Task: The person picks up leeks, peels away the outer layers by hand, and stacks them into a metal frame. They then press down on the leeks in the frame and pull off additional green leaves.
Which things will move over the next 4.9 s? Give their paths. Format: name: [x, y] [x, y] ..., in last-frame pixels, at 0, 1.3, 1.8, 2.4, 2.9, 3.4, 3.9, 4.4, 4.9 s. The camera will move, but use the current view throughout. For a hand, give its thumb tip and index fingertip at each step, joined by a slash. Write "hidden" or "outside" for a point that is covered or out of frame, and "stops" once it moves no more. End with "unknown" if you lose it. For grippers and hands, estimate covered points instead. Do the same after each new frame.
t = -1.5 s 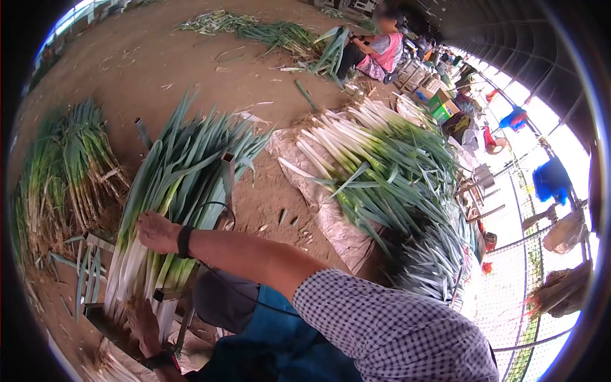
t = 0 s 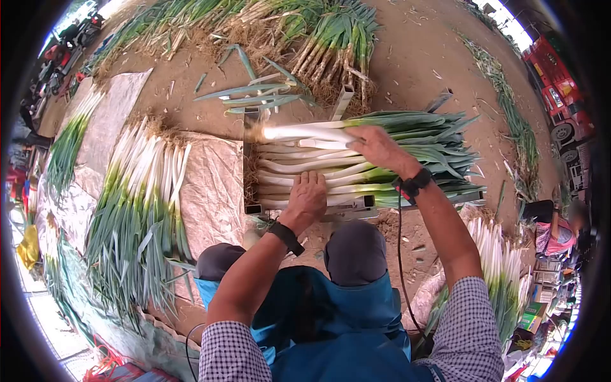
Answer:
peeled leek with long white stalk and pale green top: [344, 135] [354, 156] [352, 157] [367, 150] [371, 173] [403, 199] [383, 207] [394, 215] [381, 205]
left hand: [318, 192]/[318, 176] [306, 176]/[303, 173] [309, 172]/[304, 168] [333, 160]/[330, 133] [339, 180]/[343, 161] [361, 193]/[361, 182] [334, 193]/[332, 185] [340, 228]/[343, 214] [299, 195]/[304, 196]
right hand: [352, 147]/[347, 133] [363, 163]/[365, 159] [359, 162]/[361, 157] [378, 162]/[377, 150] [379, 192]/[386, 189] [426, 197]/[398, 204] [405, 204]/[397, 201] [419, 207]/[410, 202] [390, 206]/[393, 197]

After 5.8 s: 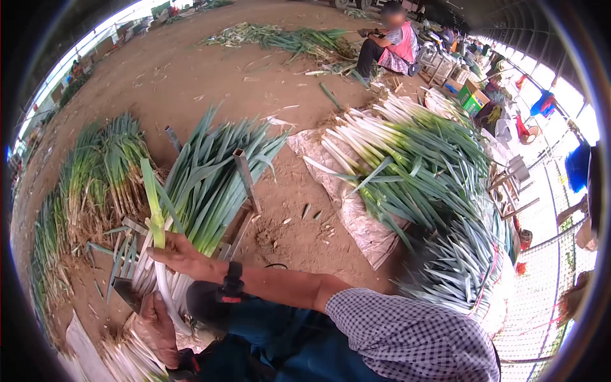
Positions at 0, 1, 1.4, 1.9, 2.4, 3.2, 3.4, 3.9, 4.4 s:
peeled leek with long white stalk and pale green top: [159, 256] [165, 257] [181, 145] [160, 237] [157, 224] [139, 202] [142, 221] [149, 244] [150, 242]
left hand: [159, 297]/[160, 296] [155, 297]/[155, 294] [89, 335]/[93, 333] [147, 269]/[136, 262] [158, 270]/[157, 271] [151, 270]/[150, 270] [152, 274]/[151, 271] [151, 271]/[146, 268] [153, 271]/[144, 266]
right hand: [150, 253]/[148, 247] [152, 254]/[151, 249] [180, 136]/[177, 135] [153, 232]/[153, 233] [159, 191]/[161, 189] [141, 203]/[132, 199] [142, 220]/[133, 218] [151, 249]/[150, 248] [160, 248]/[154, 243]

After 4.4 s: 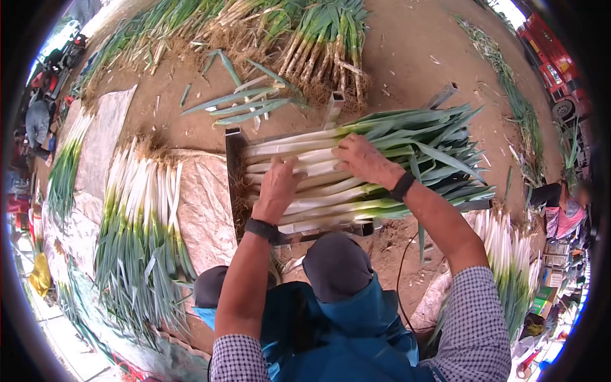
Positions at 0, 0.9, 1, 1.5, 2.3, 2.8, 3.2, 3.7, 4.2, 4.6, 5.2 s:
loose green leek leaf: [447, 159] [453, 163] [466, 160] [487, 104] [413, 140] outside hidden hidden hidden hidden hidden
left hand: [303, 177]/[296, 158] [302, 175]/[293, 159] [301, 175]/[292, 159] [301, 175]/[294, 159] [272, 162]/[273, 150] [282, 270]/[288, 223] [164, 294]/[197, 246] [228, 325]/[227, 323] [230, 290]/[226, 286] [204, 309]/[199, 309] [260, 349]/[263, 344]
right hand: [340, 168]/[338, 156] [426, 179]/[431, 175] [436, 160]/[438, 156] [481, 116]/[480, 114] [413, 142]/[416, 136] [295, 298]/[282, 263] [261, 316]/[250, 296] [248, 122]/[240, 94] [279, 191]/[282, 181] [296, 189]/[295, 180] [426, 251]/[425, 249]

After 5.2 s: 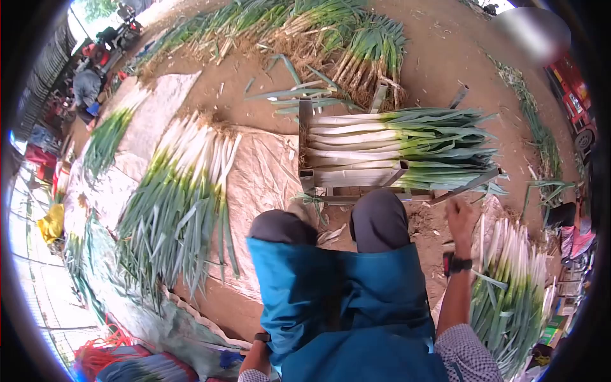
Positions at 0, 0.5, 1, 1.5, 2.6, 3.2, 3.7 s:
left hand: [282, 309]/[285, 307] [303, 273]/[304, 271] [359, 240]/[356, 240] [304, 251]/[306, 248] [279, 284]/[290, 277] [261, 308]/[264, 294] [222, 334]/[225, 330]
right hand: [450, 201]/[449, 203] [424, 221]/[425, 203] [424, 181]/[431, 169] [411, 187]/[406, 169] [334, 215]/[335, 207] [333, 216]/[332, 209] [339, 216]/[337, 209]

